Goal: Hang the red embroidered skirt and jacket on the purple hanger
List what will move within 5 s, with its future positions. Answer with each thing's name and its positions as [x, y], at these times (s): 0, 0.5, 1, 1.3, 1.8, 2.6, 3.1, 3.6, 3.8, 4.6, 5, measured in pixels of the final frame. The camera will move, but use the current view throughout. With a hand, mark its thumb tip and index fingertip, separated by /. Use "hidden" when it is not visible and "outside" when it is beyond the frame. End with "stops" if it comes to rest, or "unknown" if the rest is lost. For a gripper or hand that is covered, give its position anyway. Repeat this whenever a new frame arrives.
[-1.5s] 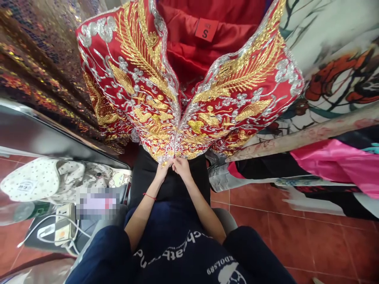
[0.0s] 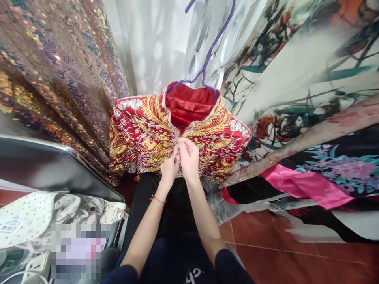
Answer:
left hand: [179, 158]/[178, 154] [175, 162]/[175, 163] [136, 103]/[134, 89] [134, 89]/[136, 95] [140, 104]/[133, 112] [140, 108]/[134, 111] [141, 115]/[136, 116] [141, 114]/[136, 115] [143, 114]/[136, 114] [174, 164]/[167, 172] [168, 171]/[167, 176]
right hand: [178, 137]/[173, 143] [179, 130]/[171, 135] [224, 131]/[228, 119] [241, 121]/[230, 121] [231, 121]/[230, 129] [230, 128]/[242, 119] [188, 137]/[189, 134] [188, 127]/[183, 134] [185, 133]/[182, 141] [172, 172]/[169, 173] [168, 174]/[168, 181]

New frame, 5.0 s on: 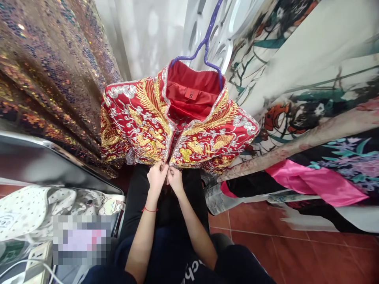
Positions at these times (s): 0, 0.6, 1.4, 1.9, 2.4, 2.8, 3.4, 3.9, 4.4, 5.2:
red and gold embroidered jacket: [178, 126] [178, 124] [174, 125] [195, 135] [192, 136] [197, 139] [199, 157] [203, 163] [208, 170] [243, 166]
red embroidered skirt: [158, 142] [158, 142] [158, 142] [158, 142] [158, 142] [158, 142] [158, 142] [158, 142] [158, 142] [165, 150]
left hand: [166, 165]/[164, 170] [158, 170]/[157, 174] [174, 166]/[161, 149] [138, 124]/[96, 104] [117, 99]/[108, 89] [99, 103]/[96, 95] [163, 109]/[145, 93] [152, 112]/[136, 102] [152, 121]/[134, 107] [139, 106]/[134, 105]
right hand: [166, 168]/[165, 175] [165, 173]/[166, 172] [202, 120]/[222, 104] [210, 105]/[215, 107] [208, 106]/[212, 110] [212, 103]/[214, 108] [218, 107]/[212, 111] [228, 123]/[222, 125] [240, 133]/[233, 129] [367, 123]/[327, 127]

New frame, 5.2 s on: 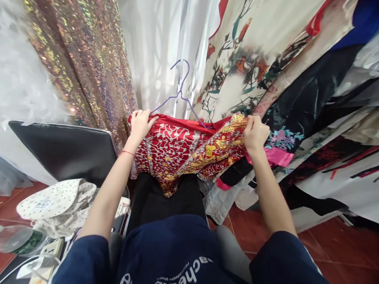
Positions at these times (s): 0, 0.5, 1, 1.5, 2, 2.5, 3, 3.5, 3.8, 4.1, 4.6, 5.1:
red and gold embroidered jacket: [216, 150] [268, 166] [216, 179] [203, 194] [188, 199] [176, 197] [166, 192] [158, 191] [174, 194] [171, 196] [184, 193] [191, 192]
red embroidered skirt: [168, 148] [173, 148] [185, 146] stops
left hand: [156, 116]/[152, 117] [157, 116]/[152, 116] [220, 197]/[216, 188] [183, 178]/[187, 172] [160, 186]/[168, 183] [149, 171]/[141, 154] [134, 166]/[137, 161] [122, 168]/[123, 162] [136, 174]/[138, 168] [136, 176]/[139, 169] [144, 156]/[151, 159] [192, 110]/[195, 89]
right hand: [250, 115]/[247, 121] [364, 137]/[330, 160] [227, 161]/[219, 163] [210, 166]/[205, 166] [209, 172]/[207, 171] [196, 213]/[199, 211] [196, 193]/[204, 184] [188, 190]/[184, 189] [209, 172]/[207, 178] [200, 189]/[202, 180] [217, 174]/[204, 182] [201, 124]/[200, 110]

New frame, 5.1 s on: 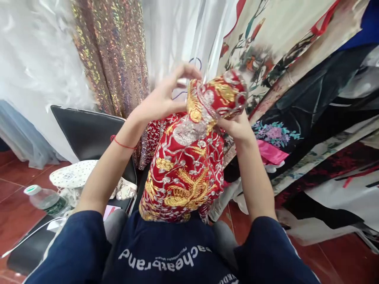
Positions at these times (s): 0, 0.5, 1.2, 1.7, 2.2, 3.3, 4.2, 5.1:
red and gold embroidered jacket: [187, 162] [181, 139] [96, 131] [93, 123] [96, 128] stops
red embroidered skirt: [154, 138] [154, 138] [154, 138] [154, 138] [154, 138] [187, 135] [195, 138] [193, 139]
left hand: [196, 98]/[200, 81] [164, 144]/[166, 137] [71, 114]/[77, 107] [54, 101]/[67, 100] unknown
right hand: [205, 114]/[205, 102] [194, 102]/[196, 95] [106, 153]/[98, 155] [121, 119]/[107, 112] [131, 139]/[118, 132] [169, 129]/[170, 132] [176, 135]/[176, 137] [169, 127]/[170, 127]

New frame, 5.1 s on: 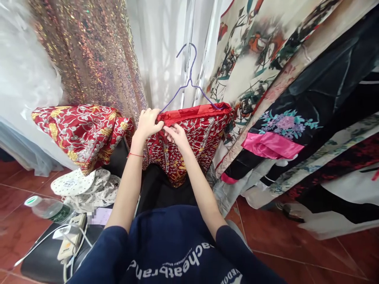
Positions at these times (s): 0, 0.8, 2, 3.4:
left hand: [161, 122]/[162, 115] [155, 121]/[162, 114] [168, 112]/[162, 121] [169, 112]/[163, 121]
right hand: [165, 127]/[166, 127] [184, 152]/[184, 150] [163, 122]/[163, 125] [164, 153]/[165, 155]

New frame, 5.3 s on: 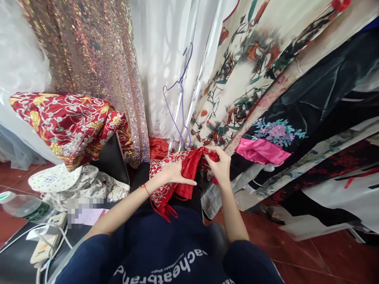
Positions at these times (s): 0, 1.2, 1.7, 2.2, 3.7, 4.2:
red embroidered skirt: [178, 177] [170, 136] [136, 110] [88, 91] [54, 142] outside
left hand: [196, 184]/[186, 163] [159, 101]/[168, 91] [75, 61]/[86, 47] outside outside unknown
right hand: [206, 154]/[207, 155] [143, 164]/[156, 153] unknown

